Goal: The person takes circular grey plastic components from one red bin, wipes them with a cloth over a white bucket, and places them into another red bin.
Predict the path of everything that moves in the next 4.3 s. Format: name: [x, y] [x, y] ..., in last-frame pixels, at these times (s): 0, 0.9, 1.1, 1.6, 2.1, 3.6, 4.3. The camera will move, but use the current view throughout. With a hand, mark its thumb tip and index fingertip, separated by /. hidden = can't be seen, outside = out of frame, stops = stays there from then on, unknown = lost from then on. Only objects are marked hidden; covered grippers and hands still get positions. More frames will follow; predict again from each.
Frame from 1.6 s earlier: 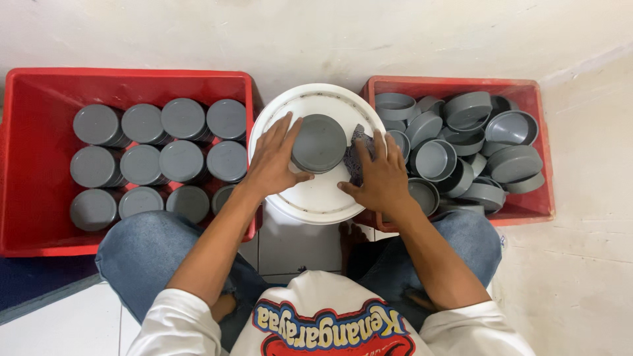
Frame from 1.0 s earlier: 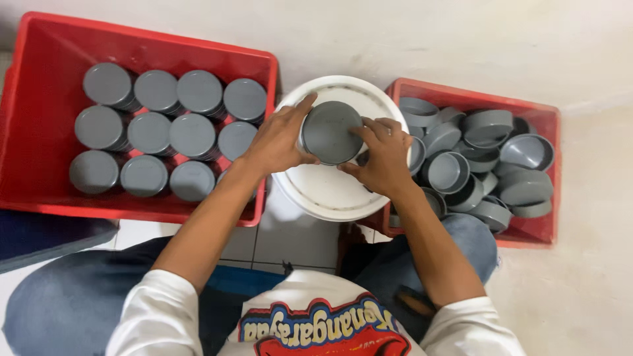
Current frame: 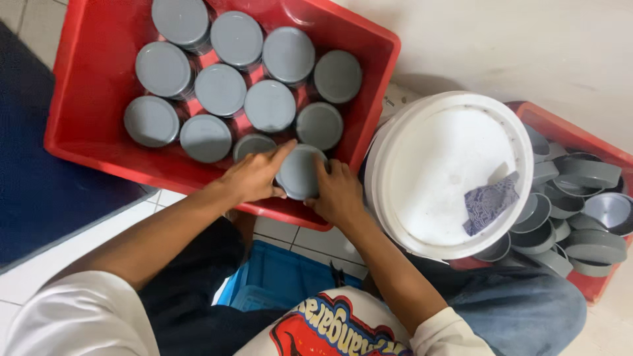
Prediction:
grey round plastic cap: [302, 171] [302, 171] [301, 172] [318, 180] stops
grey round plastic cap: [531, 212] [531, 212] [531, 212] [531, 212] [531, 212] [527, 211] [561, 177]
left hand: [281, 199]/[294, 143] [282, 189]/[296, 154] [284, 184]/[296, 154] [314, 168]/[327, 112] [499, 242]/[582, 182] [515, 217]/[502, 193] [549, 168]/[540, 145]
right hand: [308, 205]/[316, 157] [319, 190]/[309, 162] [317, 191]/[311, 161] [363, 184]/[369, 157] [514, 224]/[562, 200] [559, 223]/[551, 211] [623, 198]/[615, 186]

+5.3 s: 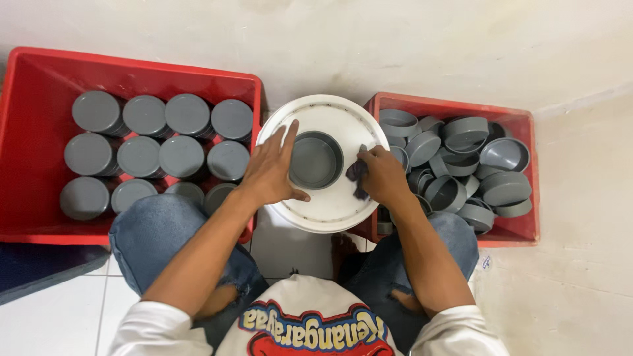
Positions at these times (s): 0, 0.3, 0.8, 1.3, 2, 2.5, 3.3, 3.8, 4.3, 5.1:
grey round plastic cap: [315, 160] [320, 159] [321, 157] [321, 157] [325, 160] [325, 159] [325, 159] [326, 159] [329, 160] [324, 149]
purple patterned cloth: [358, 174] [332, 150] [317, 154] [313, 170] [313, 166] [313, 169] [312, 163] [313, 174] [388, 134] [332, 135]
left hand: [309, 204]/[295, 121] [319, 195]/[299, 125] [306, 189]/[295, 129] [316, 189]/[297, 128] [321, 193]/[301, 129] [318, 188]/[300, 129] [320, 186]/[299, 129] [324, 189]/[300, 127] [328, 194]/[327, 185] [316, 160]/[324, 168]
right hand: [370, 174]/[360, 156] [334, 159]/[337, 142] [299, 190]/[299, 175] [312, 186]/[312, 191] [312, 172]/[302, 171] [306, 191]/[307, 181] [316, 178]/[305, 168] [326, 183]/[316, 187] [410, 140]/[400, 122] [341, 168]/[324, 144]

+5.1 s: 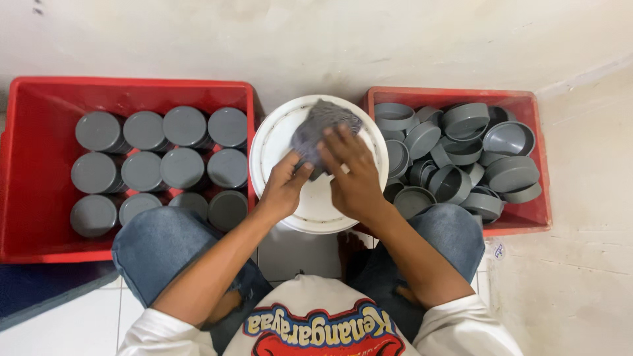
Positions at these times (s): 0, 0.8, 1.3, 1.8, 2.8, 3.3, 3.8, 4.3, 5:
grey round plastic cap: [318, 148] [324, 132] [323, 133] [323, 145] [317, 155] [317, 152] [320, 156] stops
purple patterned cloth: [324, 133] [323, 171] [327, 167] [336, 162] [333, 149] [329, 138] [329, 156] [318, 157] [314, 154]
left hand: [311, 161]/[320, 168] [321, 159]/[328, 159] [306, 159]/[318, 165] [307, 161]/[323, 162] [300, 183]/[285, 153] [315, 177]/[289, 123] [318, 181]/[291, 122] [316, 180]/[287, 122] [305, 180]/[288, 126]
right hand: [336, 167]/[316, 144] [318, 177]/[321, 138] [337, 176]/[352, 130] [350, 145]/[352, 143] [332, 179]/[324, 154] [310, 174]/[318, 138] [310, 199]/[322, 160] [299, 206]/[311, 165] [294, 198]/[299, 156]

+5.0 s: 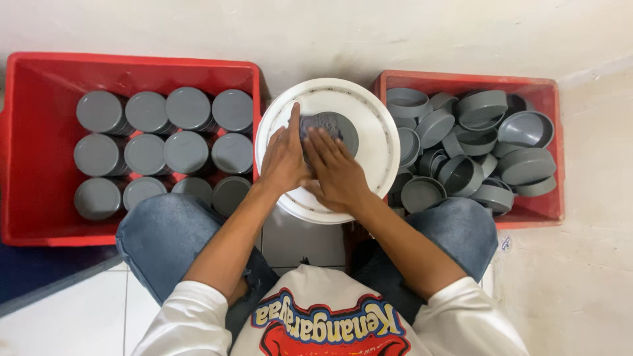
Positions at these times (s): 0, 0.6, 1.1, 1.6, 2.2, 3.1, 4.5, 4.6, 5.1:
grey round plastic cap: [330, 139] [327, 140] [327, 140] [330, 139] [330, 139] [332, 140] [317, 142] [302, 141] [163, 172]
purple patterned cloth: [320, 139] [341, 133] [342, 143] [323, 142] [322, 140] [322, 122] [365, 129] stops
left hand: [311, 166]/[294, 109] [323, 172]/[297, 107] [325, 170]/[296, 107] [319, 166]/[293, 105] [317, 166]/[294, 107] [311, 168]/[295, 108] [294, 169]/[298, 120] [282, 174]/[281, 121] [142, 199]/[139, 160]
right hand: [299, 185]/[305, 141] [318, 169]/[339, 131] [317, 186]/[335, 146] [304, 195]/[316, 154] [300, 195]/[312, 151] [301, 167]/[310, 126] [333, 176]/[335, 139] [321, 174]/[322, 138] [196, 204]/[187, 165]

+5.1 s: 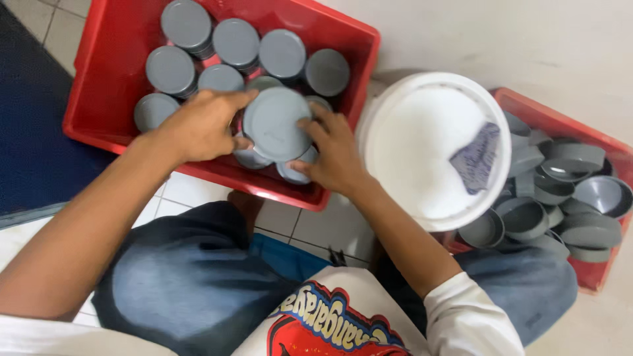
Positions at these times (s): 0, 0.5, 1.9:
grey round plastic cap: [279, 124] [246, 145] [261, 147]
left hand: [246, 144]/[253, 102] [228, 149]/[229, 132] [279, 130]/[287, 74]
right hand: [290, 166]/[301, 124] [259, 171]/[259, 143] [299, 140]/[307, 98]

